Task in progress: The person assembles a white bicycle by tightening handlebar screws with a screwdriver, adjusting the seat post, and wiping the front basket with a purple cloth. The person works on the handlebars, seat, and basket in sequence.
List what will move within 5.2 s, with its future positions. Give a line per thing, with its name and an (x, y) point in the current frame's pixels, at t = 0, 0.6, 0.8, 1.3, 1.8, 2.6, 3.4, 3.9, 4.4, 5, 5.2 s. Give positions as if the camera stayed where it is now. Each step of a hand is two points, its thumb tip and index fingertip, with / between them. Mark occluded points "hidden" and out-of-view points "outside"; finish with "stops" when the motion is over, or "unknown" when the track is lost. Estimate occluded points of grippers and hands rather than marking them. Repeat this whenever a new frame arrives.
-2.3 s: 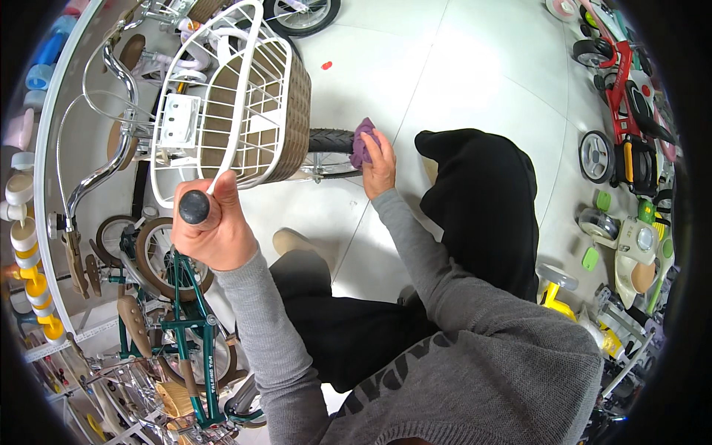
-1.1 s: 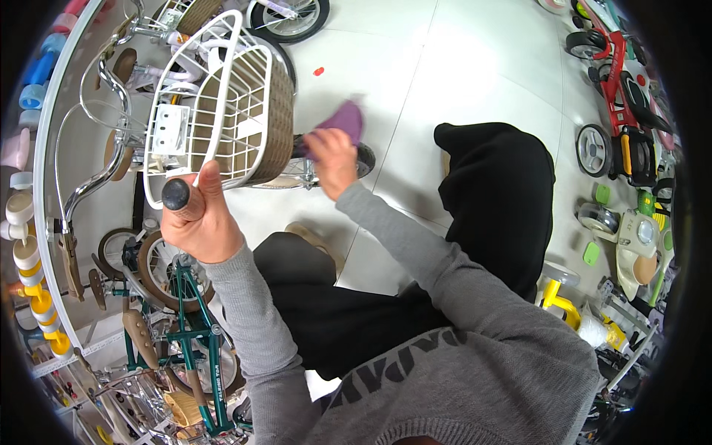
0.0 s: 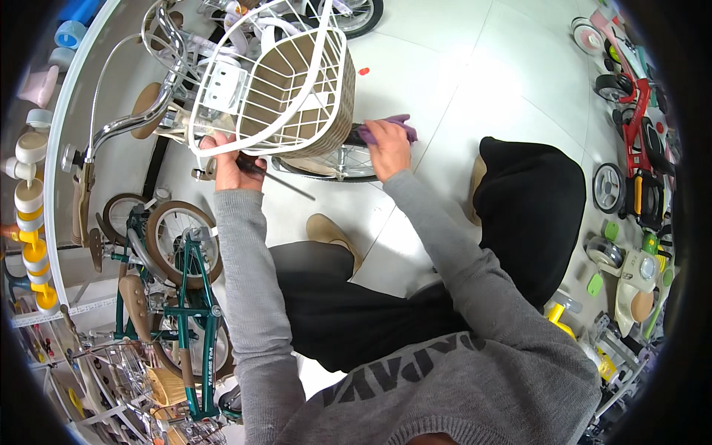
white bicycle with basket and brown saddle: (239, 102) (232, 112) (232, 117) (244, 110) (235, 114) (220, 120) (210, 118) (207, 136) (221, 138) (244, 122) (242, 123)
purple cloth: (395, 126) (358, 140) (362, 135) (416, 153) (408, 130) (404, 110) (394, 145) (422, 154) (381, 151) (336, 164) (365, 148)
screwdriver with reddish handle: (251, 166) (227, 178) (228, 169) (221, 158) (226, 152) (229, 144) (215, 152) (234, 152) (221, 167) (222, 168) (220, 177)
left hand: (211, 135)/(234, 136) (202, 152)/(210, 138) (214, 151)/(218, 123) (210, 133)/(229, 121) (235, 122)/(236, 127) (250, 120)/(249, 126) (234, 125)/(233, 129) (256, 128)/(255, 132) (236, 139)/(238, 139) (219, 137)/(219, 141) (212, 146)/(215, 146)
right hand: (375, 144)/(371, 125) (366, 146)/(357, 122) (365, 146)/(358, 123) (409, 166)/(412, 139) (384, 146)/(372, 125) (386, 146)/(375, 130) (370, 160)/(353, 140) (410, 159)/(412, 144) (386, 146)/(383, 129) (351, 166)/(336, 150) (392, 163)/(383, 144)

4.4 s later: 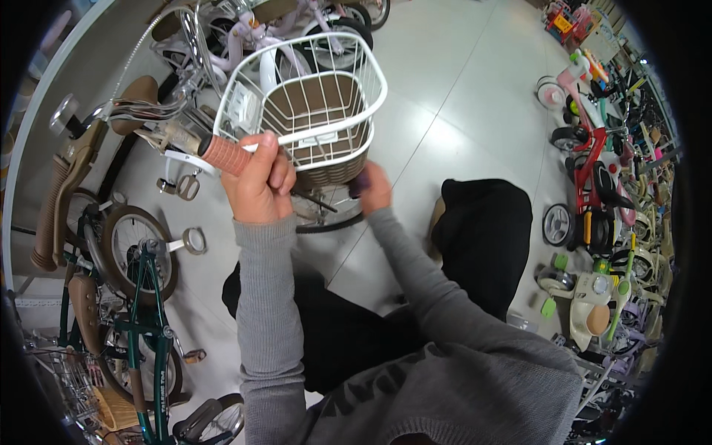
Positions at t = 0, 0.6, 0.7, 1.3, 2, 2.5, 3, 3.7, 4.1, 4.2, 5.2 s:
white bicycle with basket and brown saddle: (250, 133) (271, 126) (268, 126) (274, 128) (272, 126) (264, 138) (259, 140) (250, 139) (255, 143) (266, 141) (279, 135)
purple cloth: (358, 184) (317, 190) (341, 180) (403, 172) (342, 169) (371, 216) (319, 195) (324, 186) (371, 192) (381, 213) (389, 211)
screwdriver with reddish handle: (243, 162) (239, 165) (235, 173) (235, 177) (236, 169) (226, 180) (220, 187) (219, 178) (228, 184) (232, 186) (255, 178)
left hand: (267, 138)/(266, 139) (244, 133)/(242, 137) (235, 140)/(237, 142) (225, 141)/(243, 141) (233, 136)/(241, 138) (230, 148)/(231, 149) (218, 150)/(224, 153) (226, 144)/(221, 150) (229, 150)/(225, 158) (232, 150)/(232, 156) (262, 146)/(261, 148)
right hand: (363, 180)/(362, 164) (330, 195)/(319, 177) (365, 196)/(358, 178) (428, 154)/(407, 150) (319, 197)/(312, 173) (370, 209)/(371, 204) (309, 206)/(307, 193) (307, 210)/(299, 183) (372, 210)/(372, 201) (375, 211)/(373, 208) (370, 218)/(375, 219)

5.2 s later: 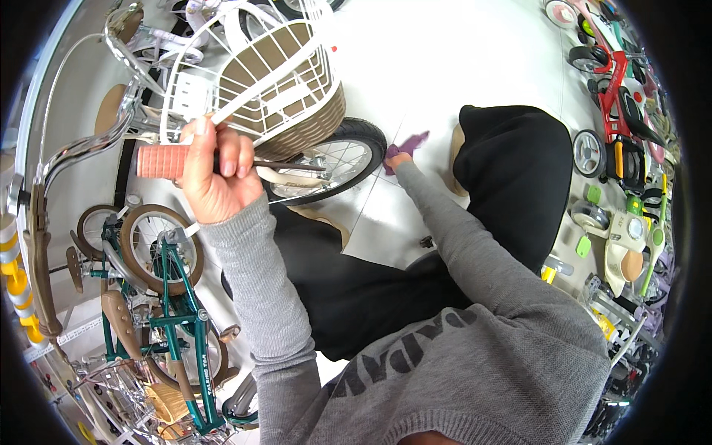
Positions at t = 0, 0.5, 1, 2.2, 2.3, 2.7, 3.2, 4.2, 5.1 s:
white bicycle with basket and brown saddle: (217, 106) (207, 118) (194, 142) (221, 155) (216, 159) (252, 130) (300, 104) (392, 51) (404, 25)
purple cloth: (404, 148) (322, 137) (401, 125) (162, 182) (160, 181) (173, 149) (201, 128) (397, 102) (455, 179)
screwdriver with reddish handle: (202, 162) (191, 164) (250, 131) (162, 198) (160, 193) (172, 162) (190, 140) (392, 118) (453, 148)
left hand: (200, 126)/(200, 127) (188, 124)/(185, 135) (276, 106)/(273, 84) (127, 194)/(134, 183) (127, 193)/(133, 186) (139, 168)/(145, 163) (147, 144)/(158, 143) (383, 73)/(364, 76) (469, 176)/(465, 141)
right hand: (384, 158)/(389, 158) (332, 142)/(314, 127) (404, 134)/(403, 137) (290, 80)/(311, 66) (310, 85)/(328, 68) (432, 29)/(472, 35) outside/(519, 2) outside (391, 5)/outside

